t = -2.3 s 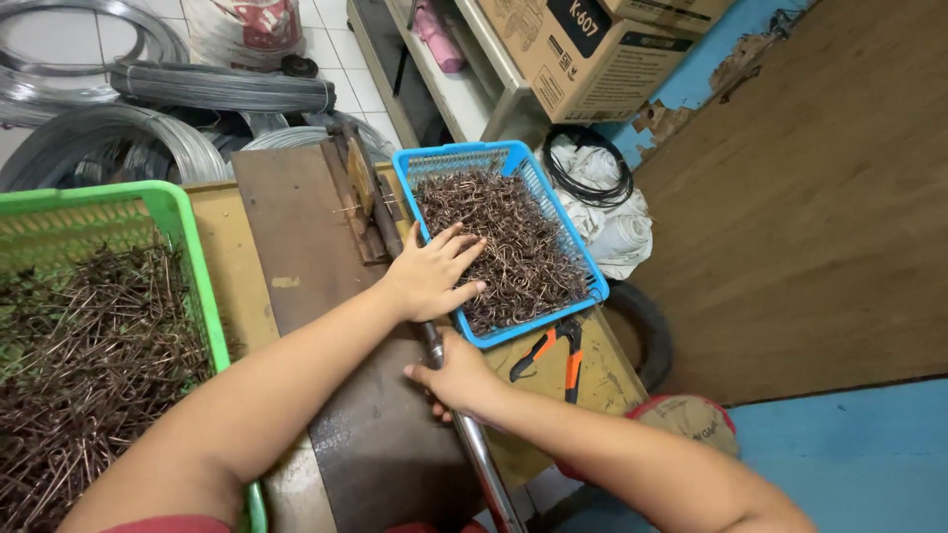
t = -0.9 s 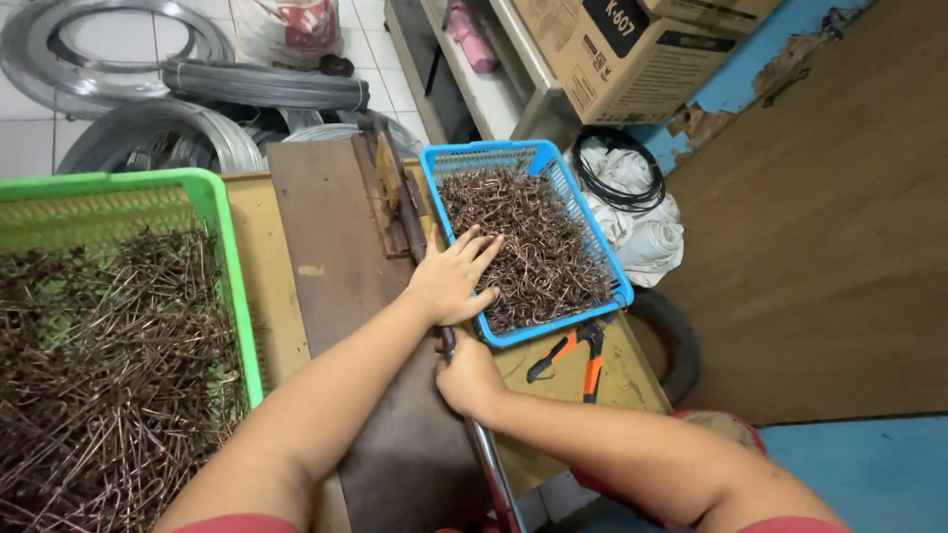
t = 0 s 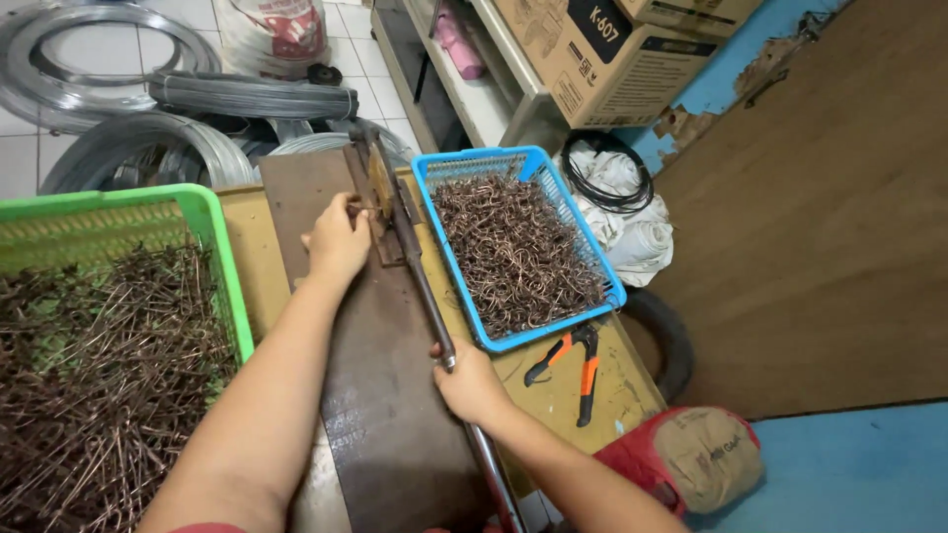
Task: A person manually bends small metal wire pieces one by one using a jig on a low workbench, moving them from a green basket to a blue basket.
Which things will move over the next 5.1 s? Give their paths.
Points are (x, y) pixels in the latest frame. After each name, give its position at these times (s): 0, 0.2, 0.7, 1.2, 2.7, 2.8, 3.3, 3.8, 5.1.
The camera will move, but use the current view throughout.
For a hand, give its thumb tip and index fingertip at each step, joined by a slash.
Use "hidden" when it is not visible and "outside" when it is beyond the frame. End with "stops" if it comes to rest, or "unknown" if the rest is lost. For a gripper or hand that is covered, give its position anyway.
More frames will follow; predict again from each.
small copper wire piece: (364, 210) (364, 212) (365, 212) (365, 214) (358, 235) (360, 245) (341, 269) hidden hidden
left hand: (363, 214)/(358, 202) (358, 214)/(360, 208) (357, 214)/(355, 211) (358, 216)/(357, 210) (333, 231)/(332, 228) (339, 234)/(338, 233) (320, 248)/(315, 250) (339, 208)/(322, 168) (192, 348)/(181, 331)
right hand: (437, 368)/(434, 353) (425, 371)/(439, 325) (427, 376)/(437, 312) stops

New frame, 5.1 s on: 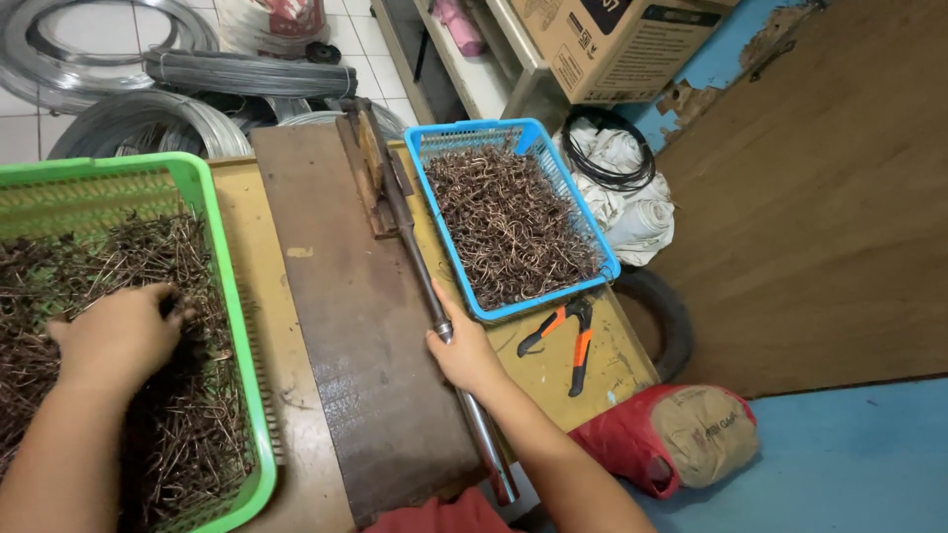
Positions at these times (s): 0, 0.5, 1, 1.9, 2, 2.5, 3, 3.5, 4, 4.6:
long steel bending jig lever: (443, 327) (443, 327) (442, 328) (444, 328) (443, 329) (447, 322) (448, 303) (443, 307) stops
small copper wire piece: hidden hidden (196, 283) (226, 272) (239, 261) (341, 193) (351, 182) (367, 185) (368, 185) (375, 186)
left hand: (187, 312)/(176, 296) (176, 278)/(175, 288) (185, 267)/(205, 277) (227, 293)/(207, 249) (244, 282)/(241, 250) (329, 210)/(334, 195) (338, 194)/(344, 182) (363, 189)/(362, 176) stops

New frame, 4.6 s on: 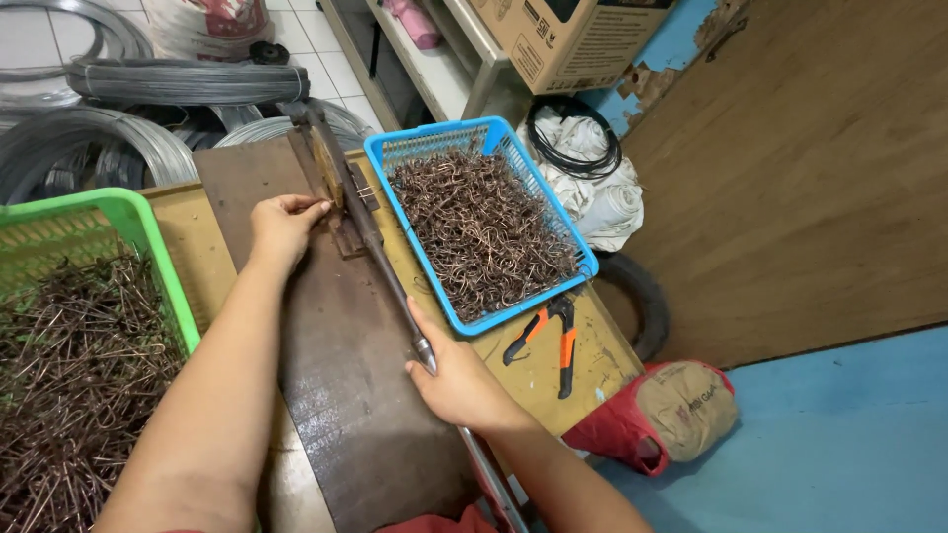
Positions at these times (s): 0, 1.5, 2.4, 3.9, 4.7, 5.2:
small copper wire piece: (338, 203) (329, 200) (329, 200) (321, 205) (326, 209) (325, 248)
left hand: (327, 203)/(319, 198) (463, 282)/(468, 232) (460, 280)/(463, 225) (310, 203)/(325, 198) (315, 208)/(320, 201) (313, 244)/(312, 241)
right hand: (409, 373)/(408, 300) (399, 355)/(415, 371) (409, 345)/(421, 352) (403, 364)/(408, 296) (405, 360)/(435, 281) (415, 358)/(440, 287)

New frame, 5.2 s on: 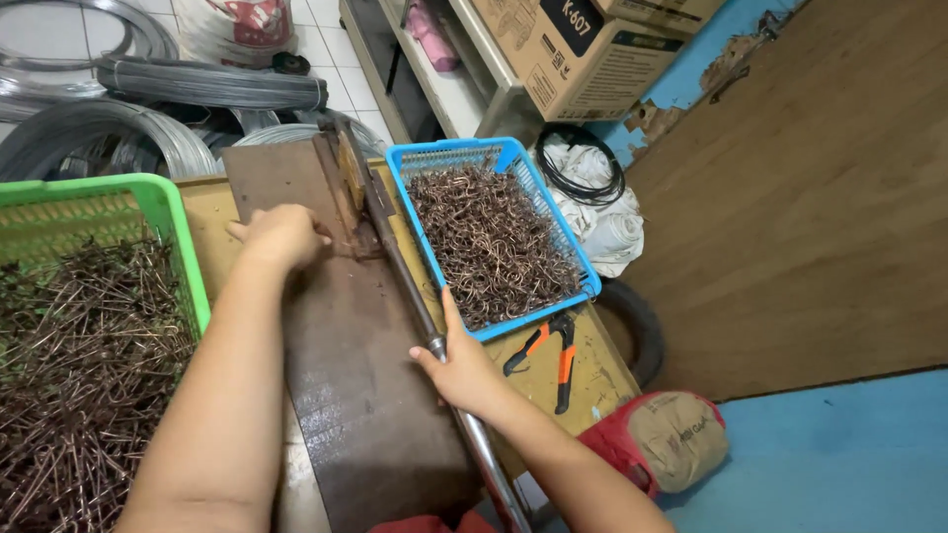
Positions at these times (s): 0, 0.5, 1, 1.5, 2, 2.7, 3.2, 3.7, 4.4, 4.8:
small copper wire piece: (339, 244) (309, 238) hidden hidden hidden hidden hidden hidden hidden hidden
left hand: (327, 240)/(326, 238) (282, 242)/(281, 239) (380, 174)/(363, 152) (270, 212)/(229, 148) (178, 324)/(173, 298) (160, 313)/(154, 312) (6, 254)/outside (77, 281)/(29, 237) (115, 358)/(18, 275) (72, 330)/(81, 314)
right hand: (417, 355)/(445, 290) (403, 365)/(413, 303) (411, 368)/(413, 310) (416, 363)/(418, 304) stops

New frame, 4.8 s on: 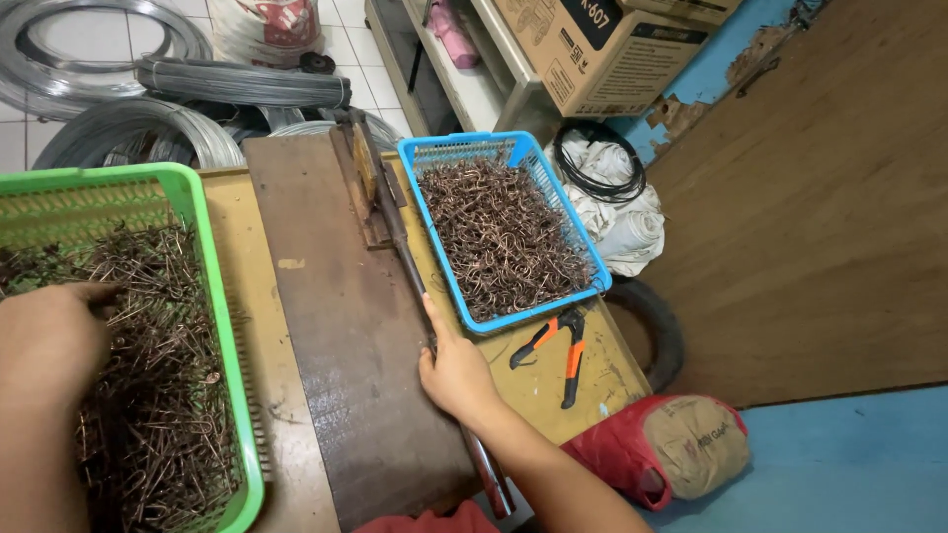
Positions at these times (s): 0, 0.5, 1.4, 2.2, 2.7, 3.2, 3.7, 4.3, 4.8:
long steel bending jig lever: (430, 330) (430, 330) (432, 332) (445, 312) (442, 316) (436, 317) (437, 324) stops
small copper wire piece: hidden (121, 279) (184, 260) (338, 206) (343, 196) (356, 195) (356, 197) (361, 200) hidden
left hand: (106, 307)/(115, 293) (118, 277)/(100, 286) (161, 277)/(159, 271) (329, 213)/(325, 208) (326, 199)/(321, 197) (352, 188)/(349, 187) (350, 185)/(347, 178) (356, 199)/(350, 196) (381, 174)/(362, 134)

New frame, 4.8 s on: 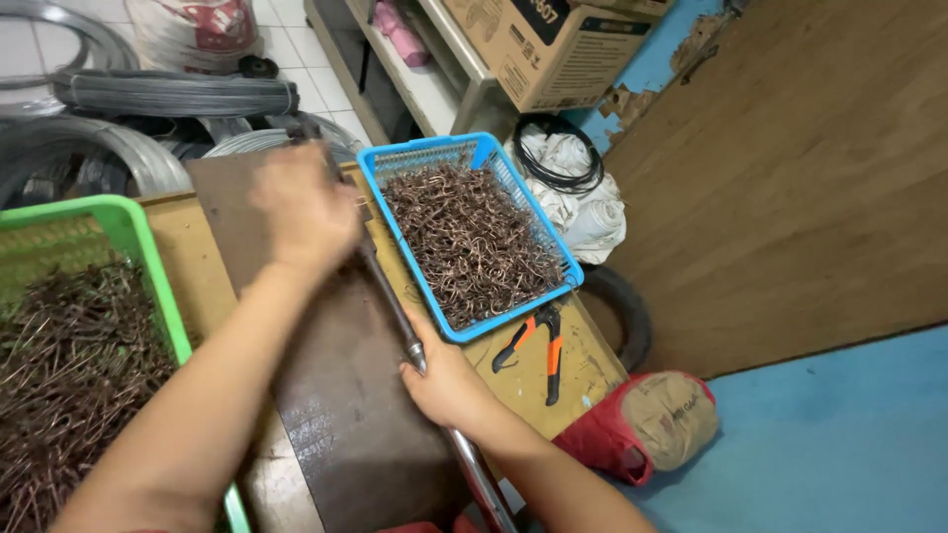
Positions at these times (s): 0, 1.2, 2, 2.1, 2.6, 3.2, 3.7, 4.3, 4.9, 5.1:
small copper wire piece: hidden (324, 208) (324, 208) (324, 208) (324, 208) (322, 214) (318, 219) (324, 247) (291, 285) (263, 301)
left hand: (344, 192)/(320, 151) (460, 285)/(463, 232) (460, 290)/(462, 235) (460, 285)/(459, 230) (311, 214)/(285, 192) (312, 215)/(312, 207) (306, 218)/(307, 215) (306, 243)/(304, 238) (268, 268)/(258, 270) (218, 291)/(222, 291)
right hand: (401, 370)/(402, 305) (395, 365)/(415, 349) (395, 354)/(412, 344) (392, 352)/(408, 339) (393, 364)/(415, 323) (388, 368)/(411, 314) (389, 366)/(415, 294) (396, 366)/(416, 284) (406, 366)/(400, 310) (410, 359)/(403, 305)

